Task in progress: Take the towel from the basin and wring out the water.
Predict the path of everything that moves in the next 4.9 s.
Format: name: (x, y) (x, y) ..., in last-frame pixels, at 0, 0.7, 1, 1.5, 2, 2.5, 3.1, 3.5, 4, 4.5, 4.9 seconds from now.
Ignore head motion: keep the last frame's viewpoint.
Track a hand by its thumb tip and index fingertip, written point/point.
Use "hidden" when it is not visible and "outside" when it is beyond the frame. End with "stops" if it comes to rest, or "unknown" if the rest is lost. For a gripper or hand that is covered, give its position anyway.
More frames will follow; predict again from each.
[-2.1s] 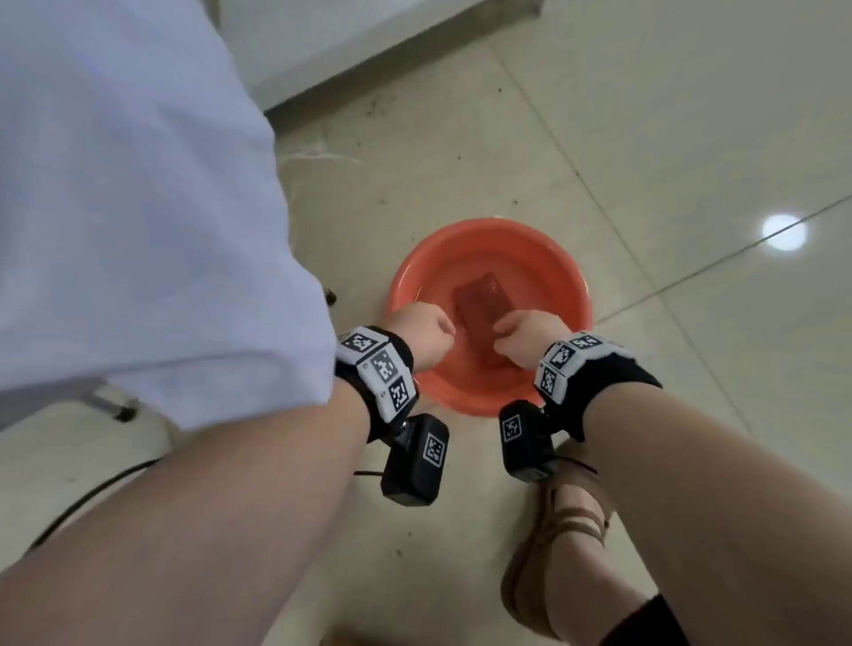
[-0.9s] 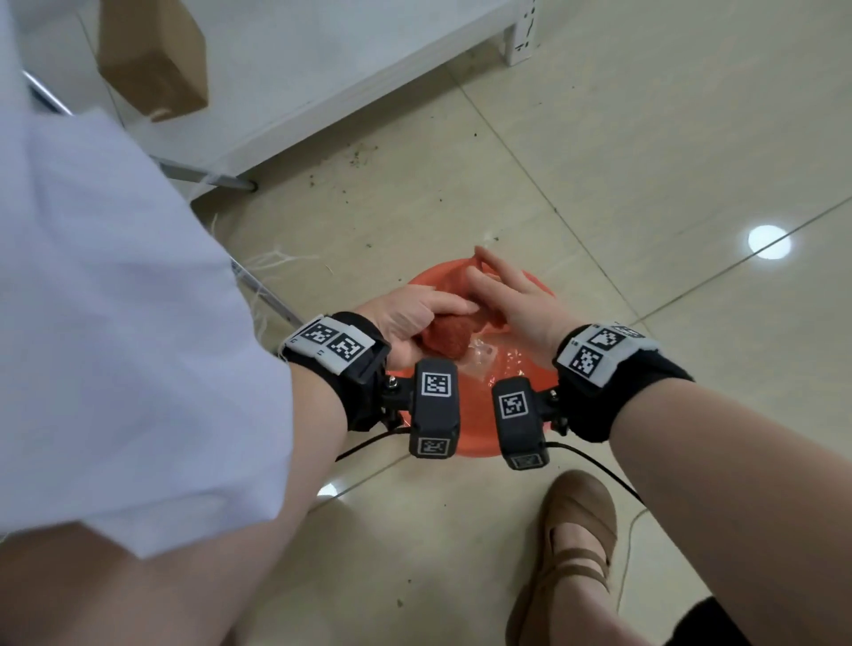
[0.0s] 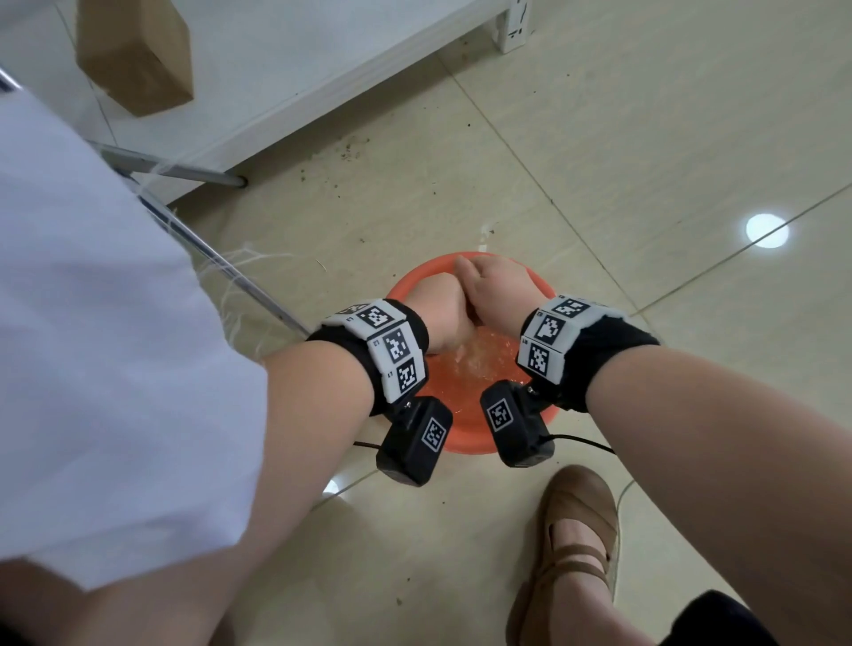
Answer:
red towel: (471, 312) (508, 292) (620, 227) hidden hidden hidden hidden hidden hidden hidden hidden
left hand: (458, 316)/(462, 329) (498, 328)/(507, 290) (582, 292)/(590, 273) unknown
right hand: (458, 253)/(453, 274) (501, 257)/(488, 252) (621, 192)/(598, 101) unknown

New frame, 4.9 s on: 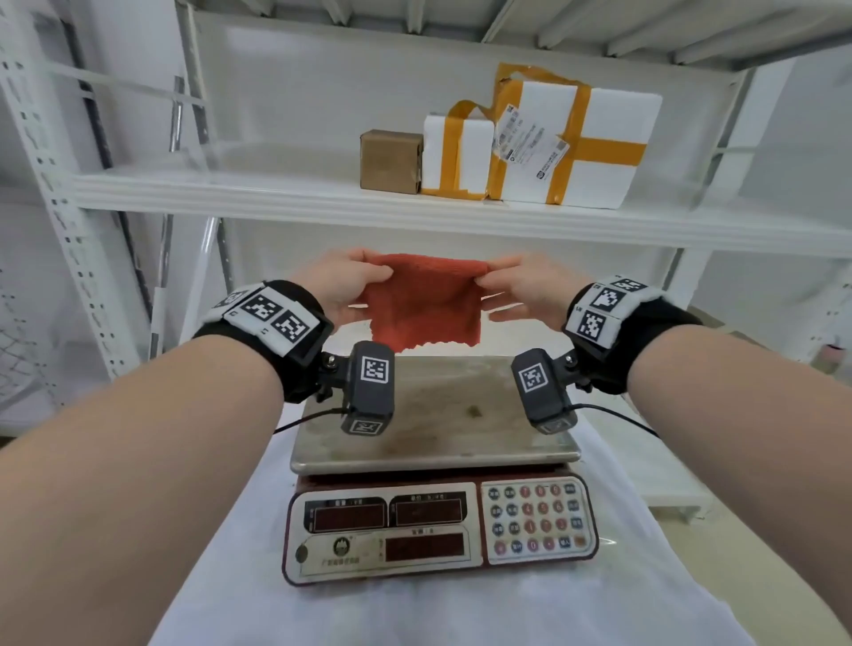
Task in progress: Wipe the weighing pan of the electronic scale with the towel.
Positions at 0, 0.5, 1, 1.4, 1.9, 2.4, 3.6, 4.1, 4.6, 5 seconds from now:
red towel: (426, 301) (424, 320) (445, 333) (437, 344) (418, 348) (442, 345) (577, 377) (556, 415) (543, 418) (542, 423)
left hand: (388, 274)/(393, 268) (372, 286)/(374, 276) (417, 301)/(415, 279) (403, 287)/(397, 290) (380, 286)/(380, 297) (381, 300)/(396, 292) (477, 356)/(475, 351) (477, 427)/(477, 417) (485, 461)/(496, 447) (486, 461)/(493, 449)
right hand: (478, 284)/(462, 279) (468, 249)/(468, 267) (490, 304)/(476, 269) (469, 273)/(455, 253) (454, 278)/(433, 264) (473, 288)/(467, 266) (563, 342)/(571, 343) (549, 416)/(565, 431) (530, 432)/(541, 434) (544, 435)/(539, 430)

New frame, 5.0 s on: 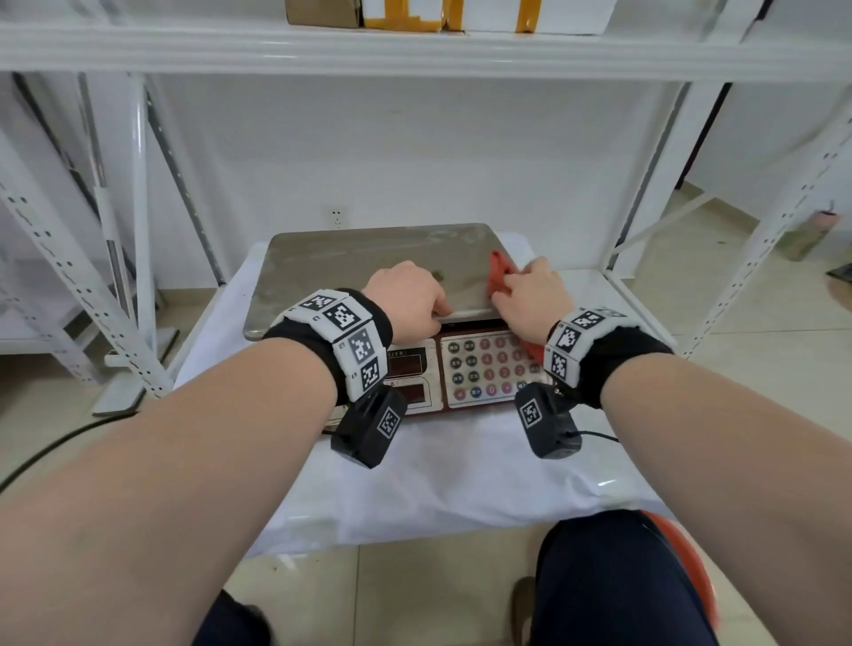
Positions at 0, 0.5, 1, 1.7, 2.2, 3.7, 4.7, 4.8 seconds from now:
red towel: (502, 277) (507, 276) (501, 273) (504, 269) (495, 273) (510, 256) (458, 310) (457, 311)
left hand: (442, 315)/(451, 306) (442, 314)/(449, 309) (438, 317)/(449, 306) (435, 318)/(449, 305) (441, 314)/(448, 307) (435, 308)/(450, 304) (434, 295)/(459, 271) (438, 298)/(463, 291)
right hand: (502, 288)/(501, 287) (503, 287)/(508, 289) (507, 283)/(506, 271) (500, 293)/(500, 288) (500, 295)/(496, 286) (508, 272)/(514, 266) (465, 333)/(433, 310) (476, 327)/(439, 312)

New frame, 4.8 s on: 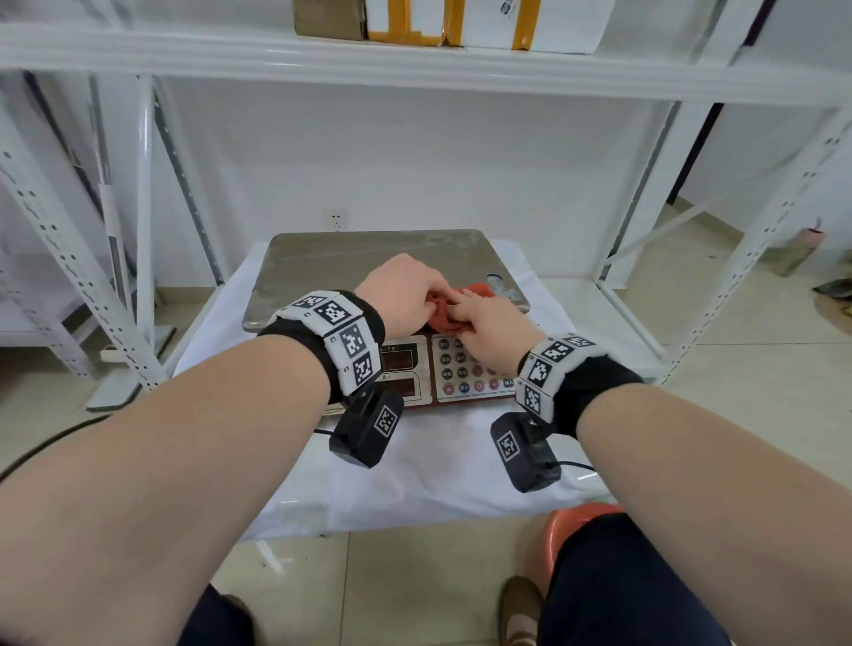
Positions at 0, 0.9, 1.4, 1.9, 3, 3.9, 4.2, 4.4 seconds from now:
red towel: (449, 309) (428, 315) (497, 311) (398, 319) (475, 309) (458, 310) (510, 296) (514, 289)
left hand: (430, 295)/(455, 290) (384, 300)/(405, 284) (371, 296)/(394, 283) (351, 293)/(375, 279) (340, 292)/(364, 277) (396, 292)/(414, 285) (398, 285)/(419, 279) (407, 266)/(427, 261)
right hand: (466, 324)/(431, 310) (461, 322)/(415, 315) (523, 317)/(492, 320) (423, 319)/(393, 322) (499, 308)/(472, 306) (480, 308)/(452, 303) (527, 294)/(513, 289) (531, 284)/(524, 288)

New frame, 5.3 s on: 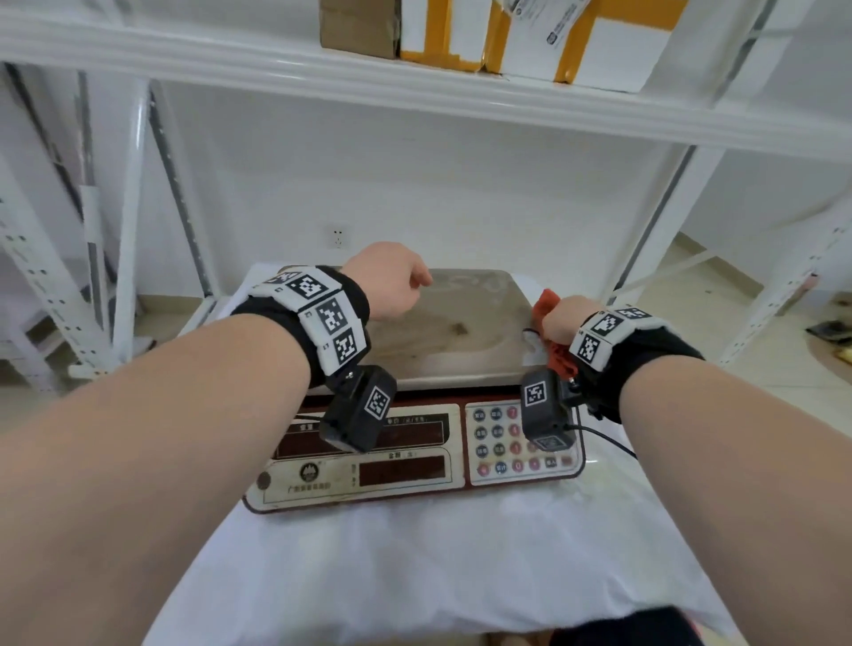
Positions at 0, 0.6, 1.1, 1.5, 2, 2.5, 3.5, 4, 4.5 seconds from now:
red towel: (549, 328) (544, 312) (538, 303) (503, 285) (465, 265) (448, 264) (486, 281) (502, 294) (505, 299)
left hand: (412, 279)/(433, 275) (419, 252)/(439, 249) (407, 263)/(421, 255) (399, 257)/(408, 248) (390, 260)/(397, 252) (385, 258)/(394, 249) (396, 262)/(406, 253) (413, 271)/(425, 261) (418, 283)/(435, 280)
right hand: (537, 324)/(541, 335) (535, 314)/(530, 304) (529, 302)/(525, 295) unknown

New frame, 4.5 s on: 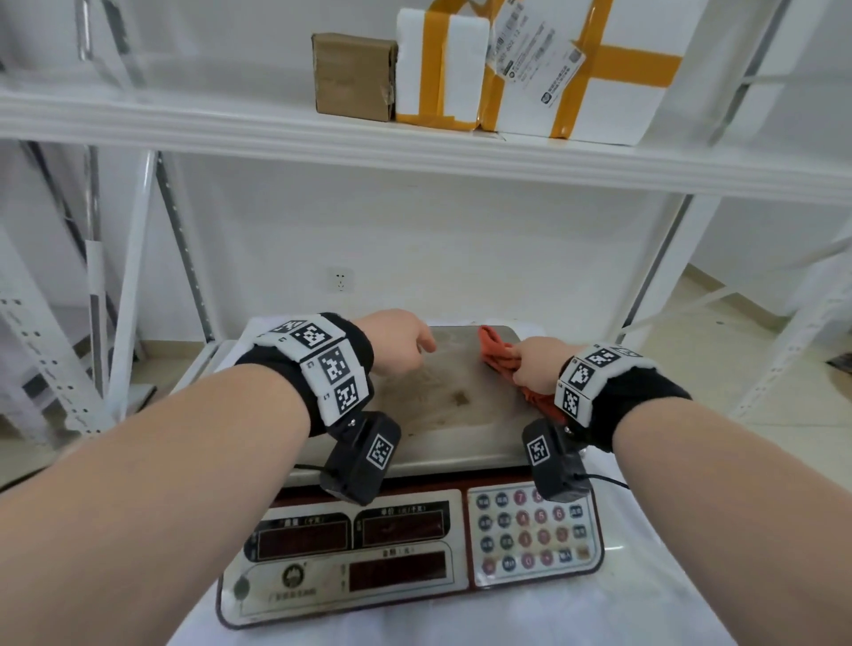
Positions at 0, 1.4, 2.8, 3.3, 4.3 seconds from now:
red towel: (507, 361) (509, 385) (533, 379) (535, 379) (514, 364)
left hand: (413, 351)/(433, 344) (450, 454)/(478, 445) (449, 451)/(461, 450) (446, 462)/(459, 452) (352, 484)/(336, 352)
right hand: (508, 374)/(495, 360) (527, 409)/(486, 372) (532, 405)/(518, 380) (537, 412)/(525, 372) (506, 390)/(513, 350)

